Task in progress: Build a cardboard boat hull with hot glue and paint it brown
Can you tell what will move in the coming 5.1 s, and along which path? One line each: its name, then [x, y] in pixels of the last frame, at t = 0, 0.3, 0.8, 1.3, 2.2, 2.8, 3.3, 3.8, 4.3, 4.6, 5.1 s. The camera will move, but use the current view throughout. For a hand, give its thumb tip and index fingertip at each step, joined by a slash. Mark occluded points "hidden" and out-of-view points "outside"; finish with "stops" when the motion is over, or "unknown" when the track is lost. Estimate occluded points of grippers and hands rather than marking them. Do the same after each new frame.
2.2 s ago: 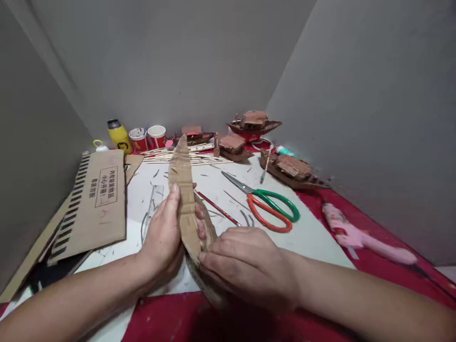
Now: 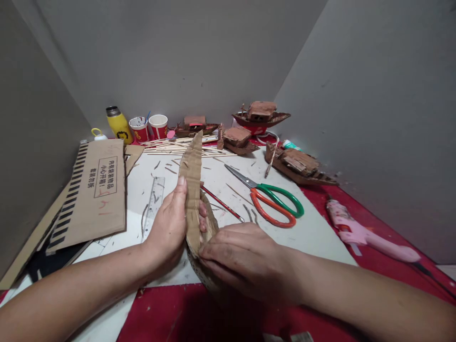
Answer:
pointed corrugated cardboard strip: [192, 190] [194, 191] [201, 191] [199, 188] [183, 157] [196, 140] [198, 139] [210, 150] [206, 146] [205, 140] [205, 137]
left hand: [186, 176]/[207, 204] [189, 179]/[210, 202] [205, 183]/[218, 214] [196, 180]/[213, 213] unknown
right hand: [207, 260]/[202, 264] [206, 254]/[205, 264] [211, 252]/[210, 262] [204, 259]/[204, 261] [204, 229]/[208, 242] [230, 194]/[229, 215] [232, 217]/[226, 220] [223, 218]/[225, 224] [226, 215]/[231, 225] [246, 202]/[254, 219] [232, 221]/[225, 225]

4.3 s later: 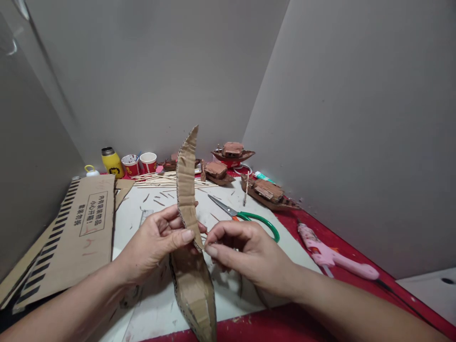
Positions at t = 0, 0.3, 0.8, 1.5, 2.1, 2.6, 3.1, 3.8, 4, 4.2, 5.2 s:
pointed corrugated cardboard strip: [186, 188] [185, 183] [185, 181] [189, 193] [189, 198] [200, 202] [190, 196] [169, 203] [167, 201] [167, 200] [194, 202]
left hand: [198, 233]/[204, 216] [198, 237]/[202, 214] [201, 239]/[200, 210] [200, 237]/[203, 218] [201, 237]/[204, 222] [204, 250]/[214, 234] [199, 240]/[204, 223] [191, 221]/[194, 219] [191, 222]/[194, 221] [190, 220]/[193, 220] [192, 222]/[189, 244]
right hand: [204, 247]/[211, 256] [217, 234]/[226, 249] [209, 252]/[205, 256] [210, 259]/[207, 264] [210, 258]/[203, 262] [210, 258]/[210, 268] [209, 248]/[209, 251] [208, 236]/[208, 252] [203, 249]/[205, 250] [206, 251]/[203, 247] [222, 228]/[220, 234]

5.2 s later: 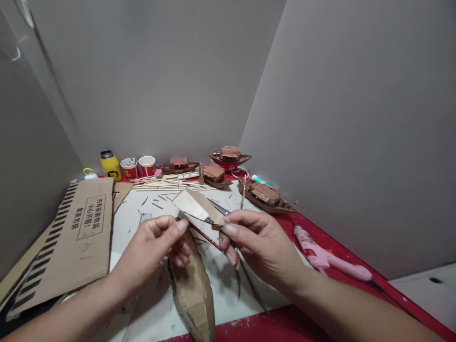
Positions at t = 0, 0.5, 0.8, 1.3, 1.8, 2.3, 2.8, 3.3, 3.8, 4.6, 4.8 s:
pointed corrugated cardboard strip: [194, 204] [192, 213] [194, 213] [187, 209] [179, 260] [182, 294] [175, 295] [179, 298] [179, 302] outside outside
left hand: [191, 224]/[188, 246] [195, 259]/[205, 251] [192, 267]/[202, 254] [193, 225]/[180, 200] [183, 224]/[214, 252] [196, 236]/[215, 269] [193, 231]/[208, 261] [201, 239]/[218, 241] [207, 244]/[222, 242] [218, 273]/[231, 257] [226, 305]/[241, 282]
right hand: [221, 229]/[219, 235] [204, 251]/[201, 262] [205, 251]/[197, 263] [206, 272]/[200, 278] [229, 213]/[228, 220] [207, 232]/[204, 227] [210, 226]/[214, 241] [210, 228]/[211, 241] [210, 229]/[214, 243] [223, 250]/[224, 270] [240, 283]/[240, 307]

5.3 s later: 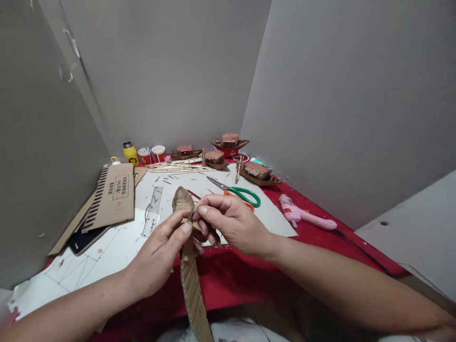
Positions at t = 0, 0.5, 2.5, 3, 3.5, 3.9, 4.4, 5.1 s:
pointed corrugated cardboard strip: [190, 280] [175, 283] [170, 264] [169, 263] [168, 267] [168, 269] [169, 263] [175, 258]
left hand: [195, 220]/[207, 216] [190, 223]/[199, 229] [175, 216]/[187, 220] [180, 219]/[191, 227] [187, 227]/[191, 237] [190, 228]/[193, 236] [192, 224]/[194, 231] [194, 216]/[200, 223]
right hand: [193, 209]/[197, 222] [195, 218]/[195, 214] [197, 298]/[210, 308] [200, 225]/[198, 230] [189, 222]/[193, 228] [189, 221]/[194, 226] [191, 218]/[196, 223] [195, 214]/[197, 217]

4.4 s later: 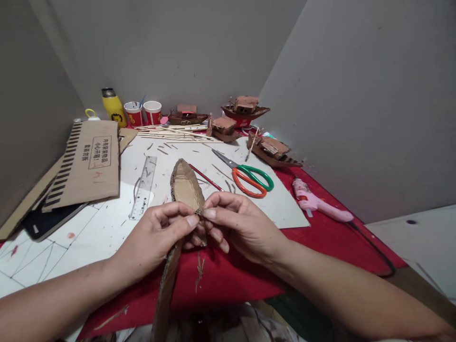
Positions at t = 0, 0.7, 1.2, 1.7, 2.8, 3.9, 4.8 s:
pointed corrugated cardboard strip: [168, 277] [175, 266] [173, 256] [177, 259] [146, 262] [141, 295] [143, 298]
left hand: [202, 217]/[203, 225] [204, 203]/[211, 214] [203, 202]/[204, 219] [210, 204]/[210, 226] [181, 180]/[199, 181] [182, 203]/[214, 185] [183, 203]/[217, 184]
right hand: [203, 211]/[207, 215] [205, 202]/[208, 205] [207, 207]/[202, 208] [208, 221]/[198, 218] [201, 184]/[199, 191] [199, 180]/[195, 200] [198, 182]/[191, 200]

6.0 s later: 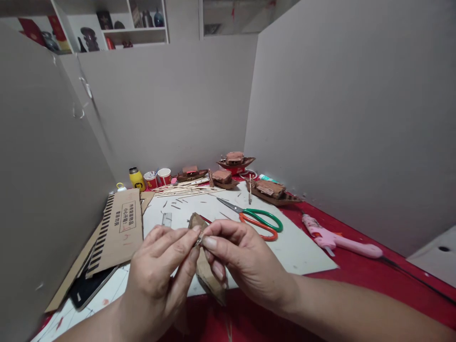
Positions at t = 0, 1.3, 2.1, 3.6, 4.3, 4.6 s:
pointed corrugated cardboard strip: [182, 314] [160, 332] [176, 327] [189, 248] [197, 253] [198, 251]
left hand: [192, 253]/[205, 231] [157, 247]/[143, 278] [159, 237]/[161, 261] [181, 223]/[206, 239] [199, 233]/[205, 245] [200, 234]/[204, 244]
right hand: [203, 237]/[203, 245] [153, 255]/[165, 259] [170, 238]/[176, 245] [206, 221]/[208, 222] [193, 246]/[200, 249] [198, 247]/[200, 252]

